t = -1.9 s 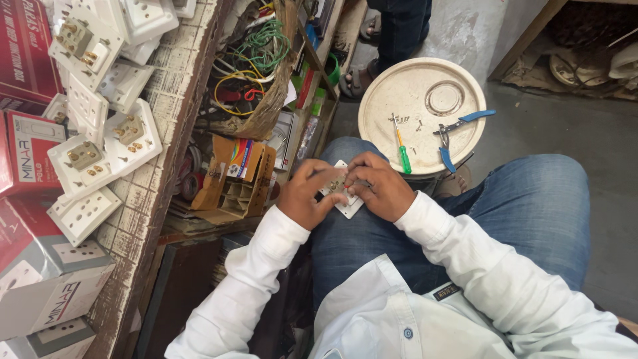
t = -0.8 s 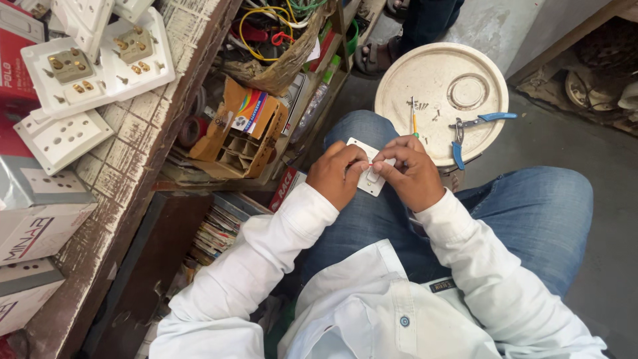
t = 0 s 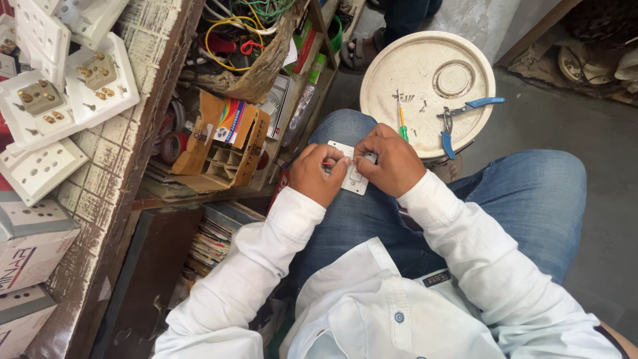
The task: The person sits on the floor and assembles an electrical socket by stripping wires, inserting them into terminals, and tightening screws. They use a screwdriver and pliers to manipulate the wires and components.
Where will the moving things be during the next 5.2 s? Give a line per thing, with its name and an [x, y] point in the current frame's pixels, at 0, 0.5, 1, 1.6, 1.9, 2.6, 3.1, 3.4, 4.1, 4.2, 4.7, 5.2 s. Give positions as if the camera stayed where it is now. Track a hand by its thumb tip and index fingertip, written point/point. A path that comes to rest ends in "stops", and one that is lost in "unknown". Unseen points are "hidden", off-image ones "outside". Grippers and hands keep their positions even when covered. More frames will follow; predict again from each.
white switch socket plate: [351, 168] [351, 167] [353, 168] [351, 168] [351, 169] [352, 169] [350, 169] [356, 173] [354, 176] stops
short red wire: [351, 161] [350, 160] [351, 161] [350, 160] [350, 163] [347, 166] [352, 166] [355, 166] [361, 168] [362, 171] [357, 172] [362, 180]
left hand: [344, 160]/[338, 157] [343, 163]/[341, 158] [343, 164]/[343, 159] [343, 166]/[344, 153] [347, 163]/[344, 158] [346, 165]/[342, 152] [348, 167]/[346, 153] [354, 173]/[354, 157] [346, 182]/[337, 156] [354, 174]/[352, 167] [352, 163]/[345, 175] [352, 174]/[356, 170]
right hand: [360, 163]/[359, 158] [356, 162]/[356, 156] [355, 161]/[356, 156] [355, 161]/[355, 154] [357, 165]/[356, 158] [356, 165]/[356, 159] [360, 164]/[361, 159] [363, 167]/[364, 162] [364, 168]/[365, 163] [362, 170]/[365, 165] [360, 173]/[363, 167] [361, 175]/[364, 172]

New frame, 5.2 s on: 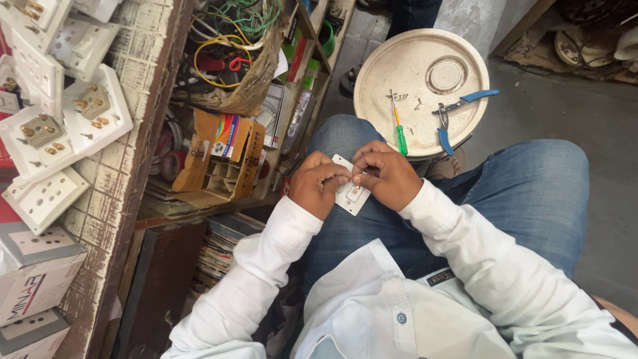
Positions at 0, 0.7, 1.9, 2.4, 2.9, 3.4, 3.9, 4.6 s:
white switch socket plate: [349, 185] [348, 186] [345, 184] [339, 173] stops
green and yellow screwdriver: [398, 123] [398, 123] [397, 121] [386, 141] [380, 167] [389, 165] [391, 168] [388, 172]
left hand: [345, 179]/[348, 175] [347, 183]/[348, 176] [348, 184]/[339, 164] [345, 180]/[341, 165] [348, 177]/[347, 166] [352, 176]/[351, 168] stops
right hand: [354, 179]/[356, 176] [357, 185]/[364, 182] [393, 138]/[405, 122] [411, 145]/[408, 134] [413, 170]/[400, 160] [405, 175]/[421, 160] [404, 180]/[410, 154] [405, 181]/[415, 166]

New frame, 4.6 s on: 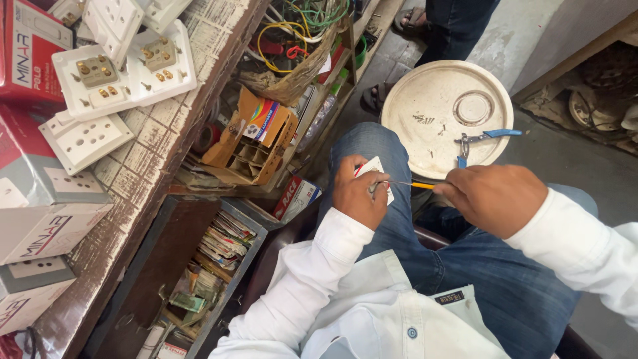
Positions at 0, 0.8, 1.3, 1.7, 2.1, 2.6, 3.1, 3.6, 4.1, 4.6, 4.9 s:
white switch socket plate: [372, 181] [375, 186] [373, 188] [377, 189] [372, 185] [366, 188] [376, 187] [378, 197] [392, 183] [443, 147] [433, 134]
green and yellow screwdriver: [429, 186] [438, 184] [429, 184] [441, 160] [429, 161] [413, 161] [400, 162] [388, 164] [407, 153] [474, 142] [476, 132]
left hand: [384, 187]/[387, 179] [382, 190]/[386, 181] [382, 191]/[384, 183] [386, 194]/[377, 162] [365, 184]/[328, 152] [326, 208]/[324, 179] [264, 149]/[276, 143] [260, 99]/[251, 67] [276, 41]/[266, 35] [283, 107]/[284, 94] [294, 126]/[298, 113]
right hand: [440, 198]/[451, 185] [453, 201]/[446, 185] [459, 201]/[443, 187] [452, 158]/[450, 157] [473, 202]/[465, 200] [425, 234]/[416, 234] [385, 172]/[388, 161] [378, 188]/[390, 183] [397, 175]/[396, 170] [453, 146]/[461, 149] [453, 134]/[456, 138]

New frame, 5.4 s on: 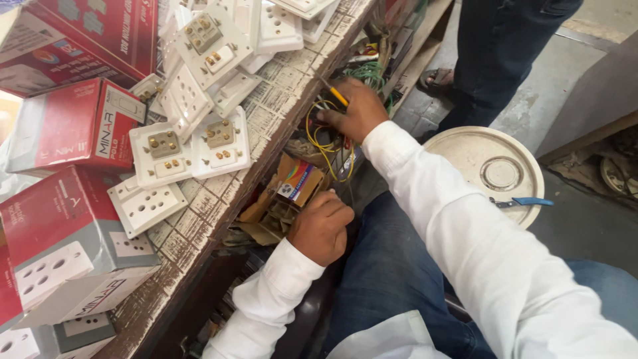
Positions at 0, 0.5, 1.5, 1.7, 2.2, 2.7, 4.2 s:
green and yellow screwdriver: [340, 97] [356, 146] [372, 131] [377, 97] [350, 114] [349, 114] [367, 100]
tangled black wire bundle: [328, 182] [334, 143] [317, 150] [320, 158] [314, 165] [302, 163] [308, 176]
green wire bundle: [367, 74] [379, 108] [394, 93] [396, 82] stops
looped white cable: [342, 102] [344, 100] [332, 158] [331, 165] [326, 172] [312, 180] [339, 167]
left hand: [339, 221]/[347, 221] [320, 107]/[303, 94] [302, 153]/[292, 147] [328, 171]/[307, 165] [327, 176]/[312, 174] [262, 176]/[256, 169] [317, 194]/[308, 190]
right hand: [323, 118]/[329, 93] [344, 153]/[346, 138] [356, 137]/[357, 131] [360, 105]/[358, 97] [336, 127]/[322, 107] [333, 126]/[329, 112] [343, 108]/[345, 110]

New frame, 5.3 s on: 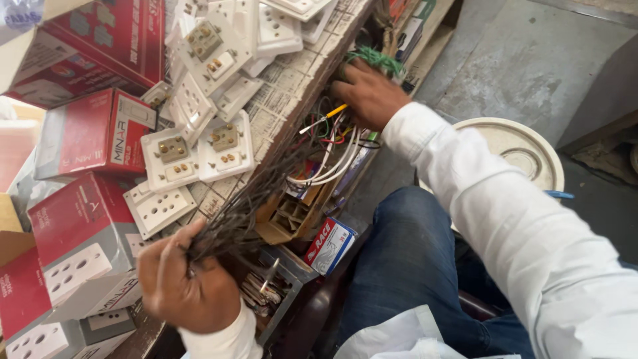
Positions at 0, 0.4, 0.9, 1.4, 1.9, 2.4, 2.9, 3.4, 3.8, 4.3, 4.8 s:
green and yellow screwdriver: [336, 111] [343, 107] [353, 102] [419, 122] [468, 250] [484, 234] [553, 213] [614, 211] outside outside [567, 190]
tangled black wire bundle: [234, 214] [211, 295] [307, 279] [357, 279] [413, 244] [418, 233] [362, 203] [353, 228] [322, 213] [360, 207] [380, 214]
green wire bundle: [377, 62] [375, 35] [375, 50] hidden hidden hidden hidden hidden hidden hidden hidden
left hand: [198, 242]/[200, 228] [187, 315]/[182, 304] [290, 292]/[292, 279] [368, 296]/[360, 283] [436, 284]/[425, 253] [407, 222]/[402, 216] [358, 214]/[368, 205] [345, 264]/[354, 250] [287, 259]/[282, 241] [352, 256]/[353, 246] [412, 281]/[434, 284]
right hand: [357, 109]/[339, 94] [336, 65]/[332, 44] [375, 105]/[341, 74] [413, 131]/[413, 92] [441, 263]/[437, 241] [448, 245]/[444, 242] [507, 212]/[505, 210] [569, 203]/[564, 206] outside outside/[627, 222] [545, 180]/[535, 177]

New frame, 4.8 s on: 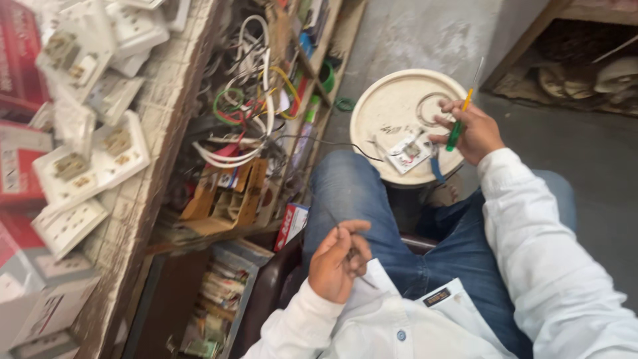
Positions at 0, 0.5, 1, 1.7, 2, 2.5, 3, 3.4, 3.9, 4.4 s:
green and yellow screwdriver: [464, 110] [425, 126] stops
tangled black wire bundle: [299, 175] [284, 160] [291, 144] [256, 119] [272, 122] [275, 123] [277, 127] [280, 138] [278, 144] [275, 152]
single black wire piece: hidden hidden hidden [406, 101] [386, 132] [419, 192] [444, 113] [440, 115] [429, 117] [440, 120]
left hand: [341, 228]/[364, 227] [393, 249]/[410, 246] [303, 158]/[276, 125] [250, 138]/[228, 101] [235, 178]/[246, 150] [287, 145]/[293, 137] [317, 155]/[321, 130] [309, 180]/[291, 167] [311, 163]/[315, 161] [306, 181]/[324, 184]
right hand: [456, 109]/[447, 108] [392, 142]/[384, 151] [375, 175]/[362, 181] [479, 112]/[459, 121] [393, 151]/[383, 132] [414, 152]/[408, 168] [459, 99]/[453, 112] [483, 98]/[481, 96] [440, 111]/[436, 107] [345, 193]/[334, 189]

